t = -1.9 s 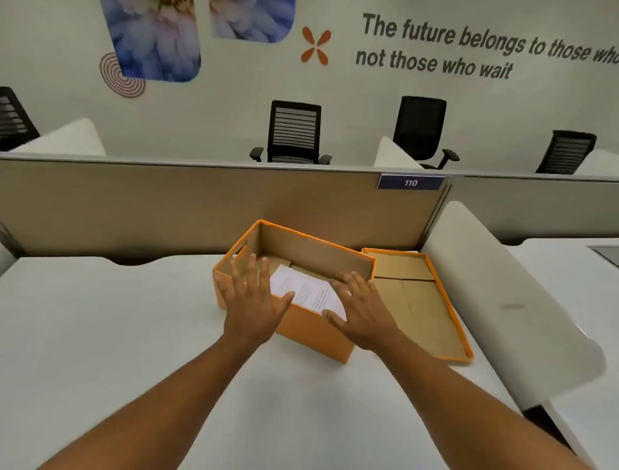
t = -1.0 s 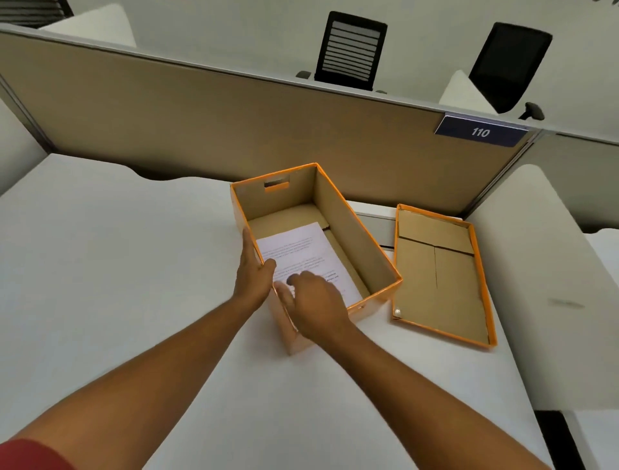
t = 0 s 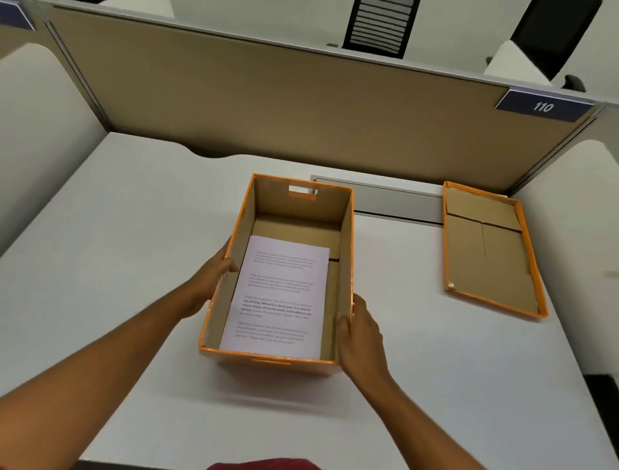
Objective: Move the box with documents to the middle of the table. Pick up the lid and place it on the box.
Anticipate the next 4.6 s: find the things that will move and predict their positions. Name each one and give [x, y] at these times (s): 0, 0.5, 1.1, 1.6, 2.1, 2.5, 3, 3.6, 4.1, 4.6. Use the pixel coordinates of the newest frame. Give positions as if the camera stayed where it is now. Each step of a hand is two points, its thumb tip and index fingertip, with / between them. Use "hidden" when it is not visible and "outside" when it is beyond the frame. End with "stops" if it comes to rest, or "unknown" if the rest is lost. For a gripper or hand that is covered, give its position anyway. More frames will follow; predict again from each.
orange cardboard box with documents: [285, 273] [288, 275] [278, 305] [281, 305] [277, 310] stops
orange box lid: [489, 248] [489, 248] [489, 248] [489, 248] [489, 248] [489, 248] [489, 248] [467, 281] [454, 320] [456, 291]
left hand: [238, 264]/[246, 237] [235, 229]/[241, 231] [218, 261]/[227, 255] [219, 261]/[226, 251] [242, 280]/[239, 244] [387, 308]/[391, 277] [428, 317]/[419, 296] [425, 299]/[427, 295] [410, 337]/[409, 326] [420, 357]/[418, 322]
right hand: [346, 314]/[345, 295] [350, 245]/[339, 262] [343, 281]/[336, 294] [346, 283]/[338, 298] [343, 284]/[338, 292] [398, 294]/[405, 286] [446, 327]/[455, 316] [504, 311]/[521, 300] [509, 343]/[524, 335] [521, 290]/[527, 276]

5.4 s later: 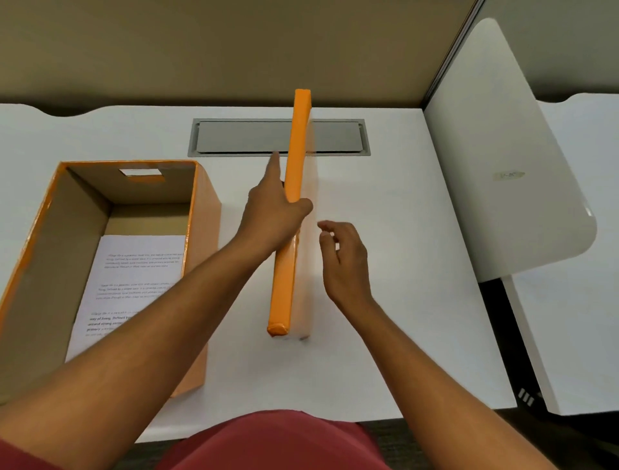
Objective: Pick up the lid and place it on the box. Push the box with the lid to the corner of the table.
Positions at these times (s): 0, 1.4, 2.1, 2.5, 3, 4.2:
orange box lid: [294, 213] [99, 269] [127, 268] [119, 270] [109, 274] [148, 269]
left hand: [313, 195]/[278, 148] outside [14, 251]/[17, 237] [10, 311]/outside outside [21, 198]/[32, 193]
right hand: [328, 232]/[322, 222] [125, 274]/[132, 270] [156, 275]/[176, 258] [157, 306]/[197, 301] [154, 337]/[168, 343] [178, 182]/[199, 172]

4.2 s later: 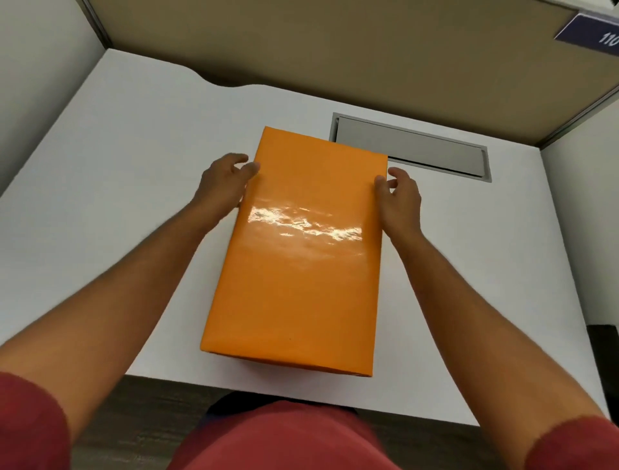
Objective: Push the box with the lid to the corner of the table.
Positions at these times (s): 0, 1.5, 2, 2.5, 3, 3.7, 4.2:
orange cardboard box with documents: [304, 264] [304, 264] [304, 264] [299, 274] [286, 257] [110, 169] [90, 141]
orange box lid: [305, 244] [307, 245] [305, 250] [302, 253] [287, 234] [105, 139] [85, 117]
left hand: [256, 161]/[246, 156] [276, 233]/[248, 196] [263, 274]/[224, 234] [258, 291]/[235, 264] [241, 254]/[237, 248] [53, 155]/[65, 163] [62, 145]/[44, 102]
right hand: [382, 175]/[390, 170] [339, 247]/[381, 227] [349, 279]/[379, 272] [346, 299]/[369, 302] [315, 266]/[340, 265] [123, 165]/[174, 175] [98, 163]/[136, 130]

